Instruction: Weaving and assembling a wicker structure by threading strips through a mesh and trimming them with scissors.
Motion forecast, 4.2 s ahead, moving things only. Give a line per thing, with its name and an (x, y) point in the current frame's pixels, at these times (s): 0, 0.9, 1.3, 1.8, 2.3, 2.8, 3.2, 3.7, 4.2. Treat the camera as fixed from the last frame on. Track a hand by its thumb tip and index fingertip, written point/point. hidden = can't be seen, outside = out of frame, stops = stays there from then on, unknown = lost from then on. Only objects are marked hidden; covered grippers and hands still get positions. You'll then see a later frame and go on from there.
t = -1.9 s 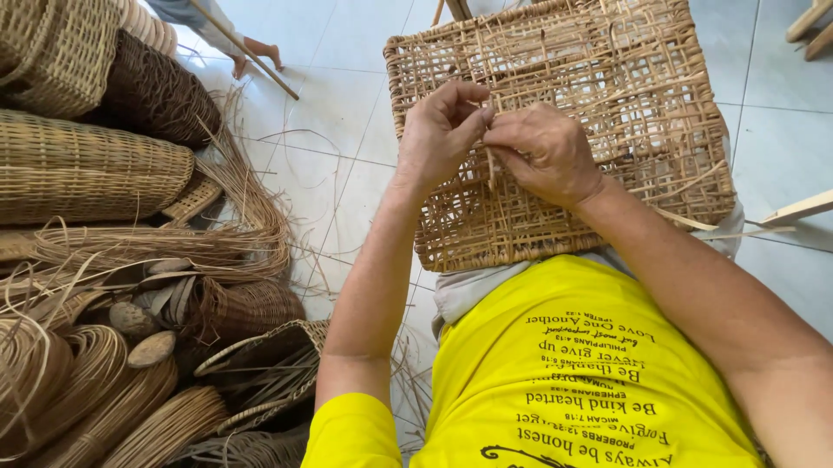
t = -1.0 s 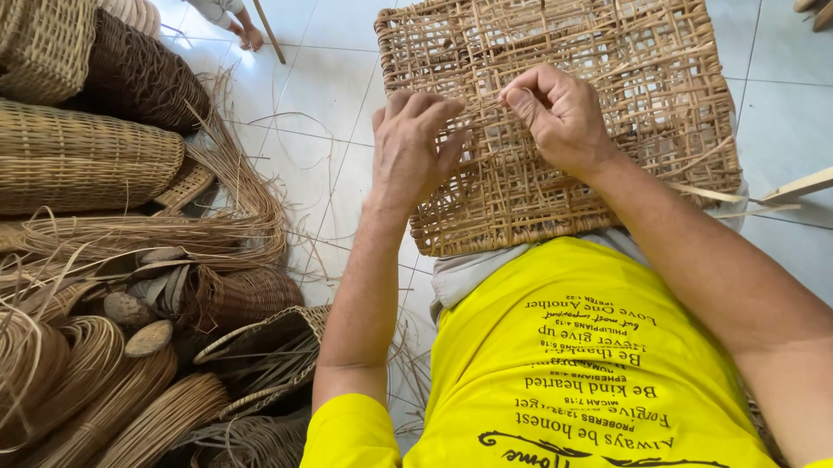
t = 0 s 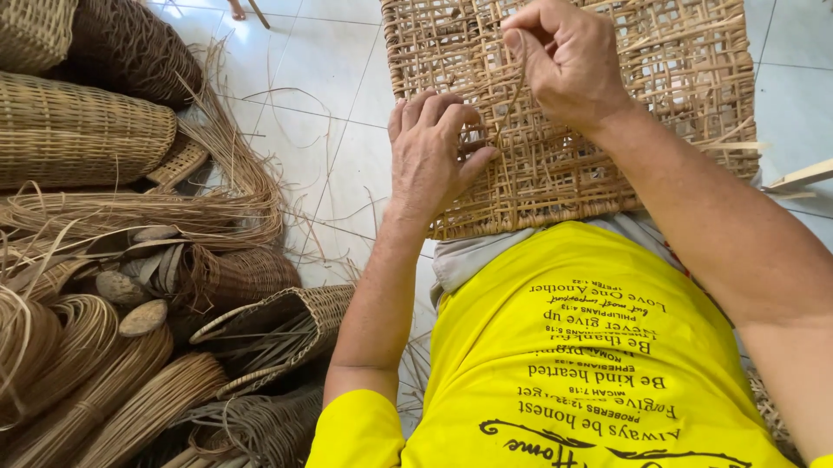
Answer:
thin rattan weaving strip: (518, 85) (522, 76) (517, 95) (511, 92) (501, 95) (497, 91) (500, 88) (513, 96) (493, 61)
left hand: (497, 149)/(473, 123) (496, 158)/(501, 137) (492, 164)/(500, 146) (490, 163)/(499, 147) (491, 164)/(500, 147) (490, 163)/(499, 146) (491, 163)/(499, 147) (497, 161)/(496, 142) (495, 95)/(483, 98)
right hand: (508, 28)/(505, 40) (505, 34)/(504, 43) (503, 77)/(509, 89) (502, 75)/(510, 86) (497, 66)/(507, 80) (492, 63)/(502, 75) (492, 63)/(498, 70) (503, 74)/(500, 76) (511, 55)/(497, 37)

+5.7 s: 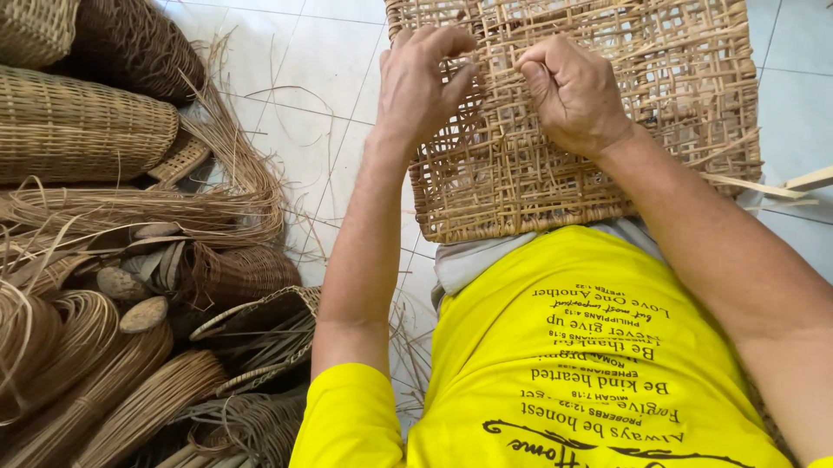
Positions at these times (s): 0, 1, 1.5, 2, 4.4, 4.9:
rectangular woven wicker panel: (573, 101) (572, 105) (566, 106) (604, 115) (487, 101) (512, 92)
thin rattan weaving strip: (498, 72) (492, 62) (494, 53) (498, 67) hidden hidden
left hand: (477, 64)/(472, 46) (403, 136)/(391, 94) (383, 145)/(404, 84) (388, 80)/(403, 26) (356, 149)/(364, 139) (385, 158)/(388, 145)
right hand: (527, 63)/(527, 70) (815, 182)/(779, 167) (718, 77)/(711, 58) outside/(771, 25) unknown

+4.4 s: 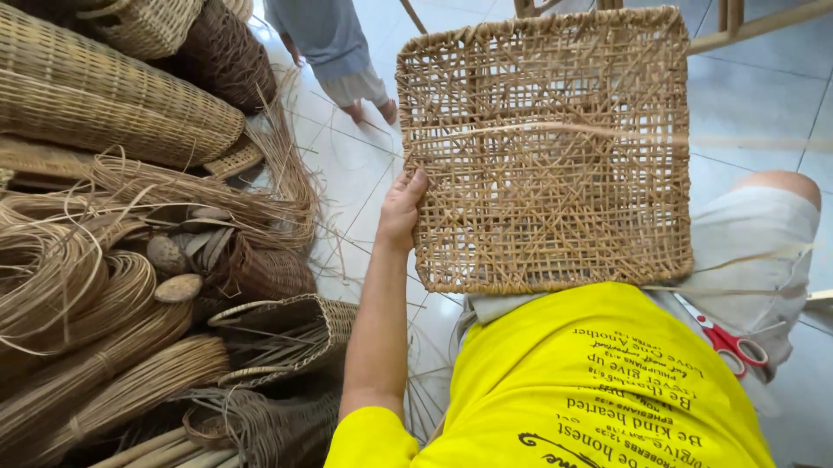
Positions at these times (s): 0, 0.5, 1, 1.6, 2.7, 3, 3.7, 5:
rectangular woven wicker panel: (547, 153) (570, 150) (567, 152) (574, 137) (582, 170) (579, 167) (575, 160) (572, 157)
thin rattan weaving strip: hidden hidden (631, 321) (636, 340) (601, 274) (607, 263) (613, 260) (622, 248)
left hand: (421, 173)/(429, 166) (445, 185)/(448, 175) (389, 140)/(413, 138) (416, 34)/(411, 70) (464, 196)/(471, 203) (461, 193)/(464, 195) (578, 295)/(571, 234) (575, 294)/(571, 237)

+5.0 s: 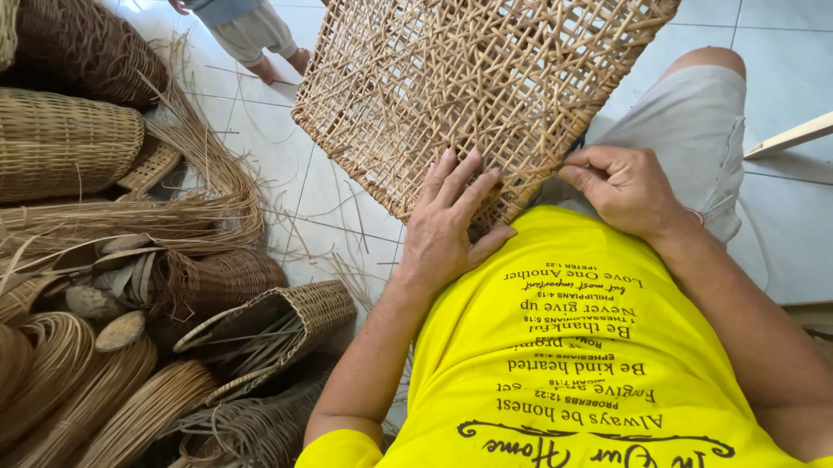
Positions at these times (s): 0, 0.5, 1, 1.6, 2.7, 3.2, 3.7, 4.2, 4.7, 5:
rectangular woven wicker panel: (475, 72) (470, 88) (468, 88) (470, 78) (476, 80) (475, 85) (494, 73) (572, 76) (568, 68) (567, 71)
thin rattan weaving strip: (553, 169) (551, 168) (563, 168) (614, 180) (611, 182) (608, 157) (604, 195) (622, 227) (624, 234) (622, 235)
left hand: (518, 230)/(499, 169) (452, 203)/(398, 153) (466, 218)/(419, 169) (508, 240)/(495, 182) (468, 213)/(430, 164) (370, 162)/(353, 173) (375, 148)/(342, 153) (422, 125)/(392, 113) (578, 253)/(538, 139) (555, 236)/(527, 147)
right hand: (564, 165)/(557, 163) (563, 165)/(556, 165) (581, 170)/(574, 166) outside (654, 187)/(655, 197) (664, 152)/(663, 148) (666, 28)/outside outside outside/(816, 4) outside/(823, 67)

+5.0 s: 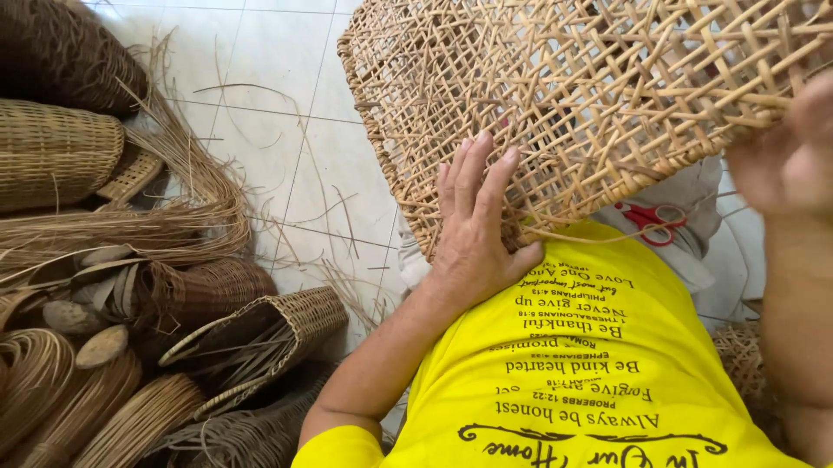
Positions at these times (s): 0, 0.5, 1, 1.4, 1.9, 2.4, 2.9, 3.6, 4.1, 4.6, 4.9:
rectangular woven wicker panel: (547, 81) (544, 90) (545, 82) (552, 82) (542, 75) (538, 73) (533, 85) (522, 58) (556, 20) outside outside
thin rattan weaving strip: (605, 239) (577, 238) (582, 228) (583, 217) (596, 215) (584, 207) (573, 212) (766, 216) (805, 219) (629, 173) (542, 150)
left hand: (541, 241)/(510, 155) (539, 240)/(515, 165) (542, 238)/(511, 179) (540, 240)/(517, 183) (543, 237)/(522, 181) (540, 235)/(525, 185) (538, 235)/(523, 187) (514, 232)/(516, 165) (517, 172)/(552, 110) (428, 47)/outside outside
right hand: (808, 127)/(787, 75) (600, 257)/(597, 268) (612, 232)/(609, 237) (589, 205)/(583, 204) (613, 219)/(610, 215) (593, 193)/(584, 196) (575, 182)/(574, 196) (534, 141)/(528, 140) (530, 118)/(525, 106) outside outside

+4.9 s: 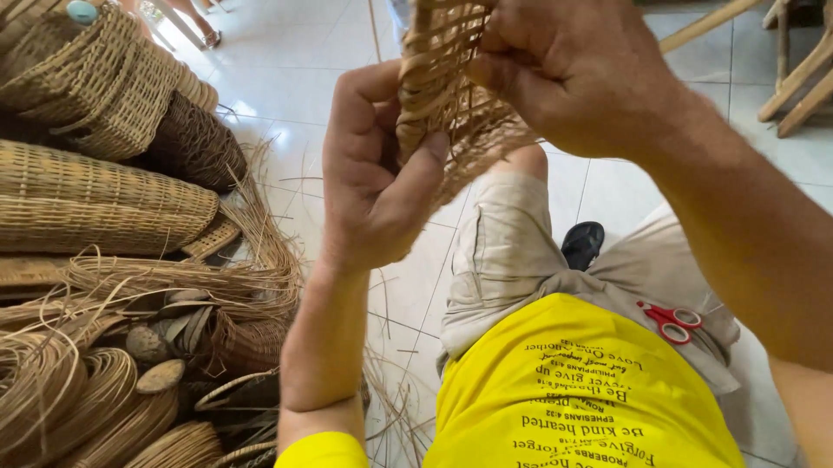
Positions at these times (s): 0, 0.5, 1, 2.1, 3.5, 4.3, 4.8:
rectangular woven wicker panel: (462, 78) (545, 188) (542, 191) (535, 196) (537, 185) stops
thin rattan weaving strip: (564, 242) (472, 211) (483, 214) (599, 181) (658, 177) stops
red-handled scissors: (665, 319) (665, 319) (665, 319) (665, 319) (653, 317) (752, 285) (699, 217)
left hand: (438, 136)/(427, 89) (454, 239)/(439, 219) (445, 252)/(422, 228) (451, 254)/(482, 224) (471, 242)/(502, 212) stops
right hand: (481, 66)/(507, 75) (478, 212)/(486, 213) (491, 206)/(507, 221) (625, 182)/(640, 187) (662, 341)/(677, 324) (756, 297)/(734, 310) (700, 233)/(708, 240)

